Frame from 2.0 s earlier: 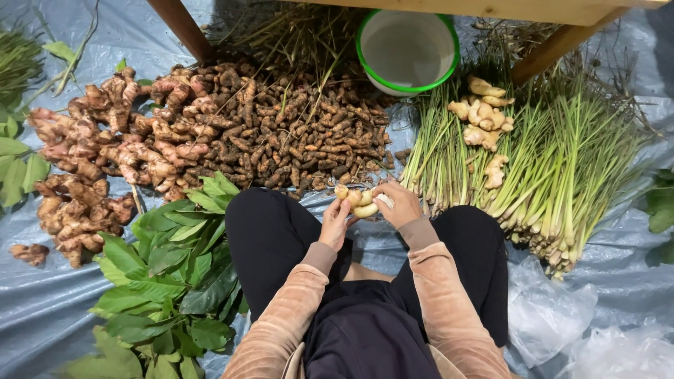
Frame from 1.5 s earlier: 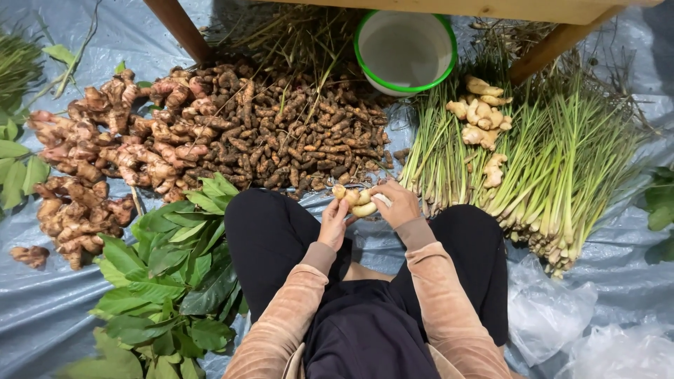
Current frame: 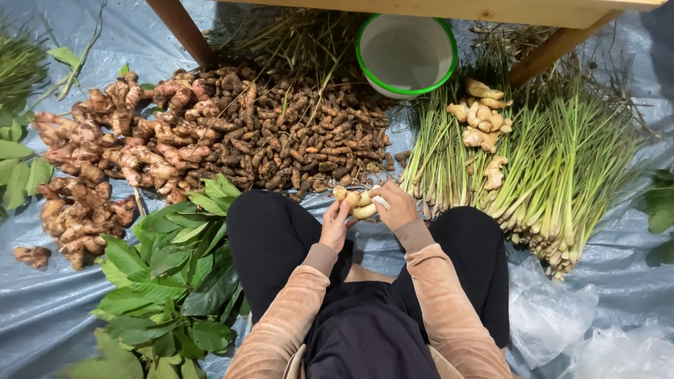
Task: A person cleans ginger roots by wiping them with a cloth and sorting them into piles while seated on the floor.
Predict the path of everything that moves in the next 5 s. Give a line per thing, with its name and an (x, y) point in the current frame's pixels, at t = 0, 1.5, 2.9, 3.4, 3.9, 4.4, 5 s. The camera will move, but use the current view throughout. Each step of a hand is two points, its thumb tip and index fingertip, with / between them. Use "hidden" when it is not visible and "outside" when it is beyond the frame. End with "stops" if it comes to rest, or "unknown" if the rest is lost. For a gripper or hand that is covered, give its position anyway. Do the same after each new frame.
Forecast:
small white cloth: (380, 201) (376, 199) (393, 198) (396, 203) (400, 198) (391, 202) (398, 202)
right hand: (375, 201)/(371, 199) (372, 198)/(369, 199) (377, 195)/(380, 191) (381, 194)/(382, 191) (389, 189)/(393, 184) (392, 182)/(384, 182) (380, 196)/(381, 193)

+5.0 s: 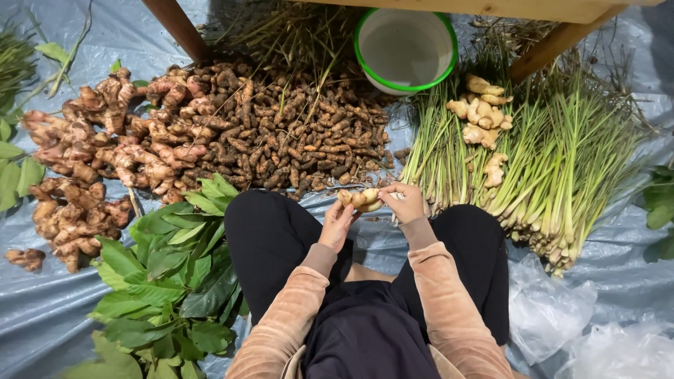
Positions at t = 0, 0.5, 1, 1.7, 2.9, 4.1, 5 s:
small white cloth: (396, 200) (396, 199) (397, 199) (398, 200) (399, 207) (402, 196) (344, 210)
right hand: (379, 194)/(379, 191) (382, 194)/(381, 188) (380, 194)/(381, 189) (381, 191)/(383, 187) (384, 191)/(386, 188) (387, 190)/(390, 186) (361, 202)/(356, 216)

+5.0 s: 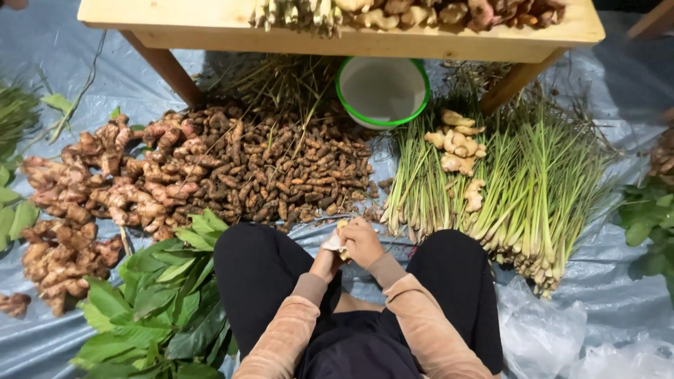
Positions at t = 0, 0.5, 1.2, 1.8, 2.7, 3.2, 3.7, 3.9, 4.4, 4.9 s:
pale knobby ginger root: (343, 234) (351, 252) (350, 224) (410, 123) outside outside hidden hidden hidden hidden
small white cloth: (333, 242) (352, 237) (368, 231) (409, 173) (437, 62) outside (456, 231) (462, 222) hidden hidden
left hand: (336, 231)/(349, 237) (346, 237)/(357, 236) (336, 227)/(348, 222) (332, 223)/(356, 224) (348, 228)/(365, 228) (353, 226)/(363, 224) (356, 241)/(359, 247) (353, 241)/(355, 253) (357, 245)/(364, 250) (350, 239)/(366, 250)
right hand: (349, 235)/(345, 248) (347, 236)/(341, 233) (359, 232)/(359, 218) (409, 136)/(406, 116) outside outside (464, 205)/(461, 202) (472, 198)/(469, 199) (505, 193)/(510, 190) (467, 203)/(484, 190)

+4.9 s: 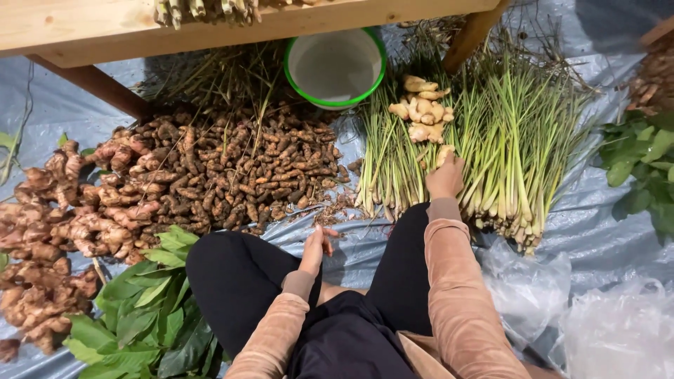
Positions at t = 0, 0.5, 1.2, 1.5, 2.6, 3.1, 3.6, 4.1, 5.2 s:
small pale ginger root: (444, 156) (439, 157) (317, 220) (322, 226) (296, 224) (312, 233) (312, 223) (313, 225) (309, 230)
small white cloth: hidden hidden (338, 228) (341, 225) (295, 245) (307, 221) (301, 217) (425, 242) (623, 341)
clear plastic bag: (527, 290) (527, 290) (527, 290) (527, 290) (527, 290) (527, 290) (527, 290) (527, 290) (626, 313)
left hand: (316, 225)/(336, 233) (325, 230)/(334, 235) (314, 226)/(314, 216) (317, 227)/(320, 218) (252, 235)/(292, 210) (275, 223)/(315, 212) (275, 223)/(309, 214) (271, 222)/(308, 213) (271, 227)/(307, 216)
right hand: (434, 170)/(450, 153) (437, 173)/(448, 162) (326, 230)/(325, 217) (335, 206)/(334, 193) (305, 244)/(297, 243) (318, 225)/(311, 215) (306, 229)/(301, 222) (453, 230)/(454, 230) (625, 333)/(633, 342)

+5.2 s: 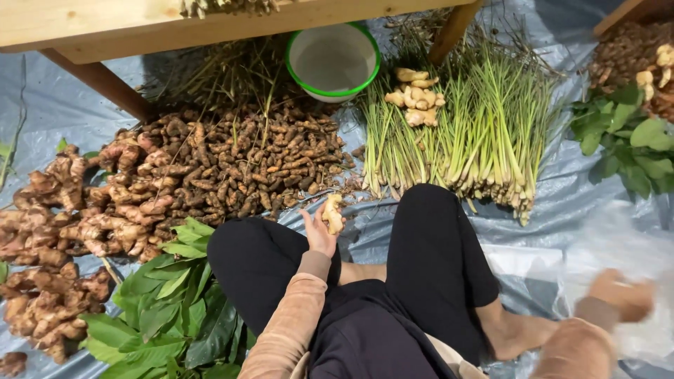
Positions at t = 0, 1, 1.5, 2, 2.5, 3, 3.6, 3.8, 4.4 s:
small pale ginger root: (333, 213) (329, 209) (318, 211) (312, 189) (331, 150) (337, 157) (336, 155) (335, 156) (330, 149)
small white cloth: (623, 282) hidden hidden (651, 143) (344, 147) (372, 133) (364, 145) (353, 166) (341, 161)
left hand: (297, 212)/(328, 201) (292, 209)/(320, 199) (284, 215)/(312, 199) (281, 194)/(302, 177) (328, 157)/(327, 146) (332, 162)/(334, 154) (330, 159)/(332, 153) (332, 160)/(336, 153) (323, 157)/(329, 149)
right hand: (624, 275)/(632, 281) (519, 293)/(516, 292) (558, 257)/(566, 249) outside (351, 145)/(342, 137) (381, 122)/(375, 115) (372, 133)/(365, 122) (341, 141)/(337, 138) (331, 161)/(332, 153)

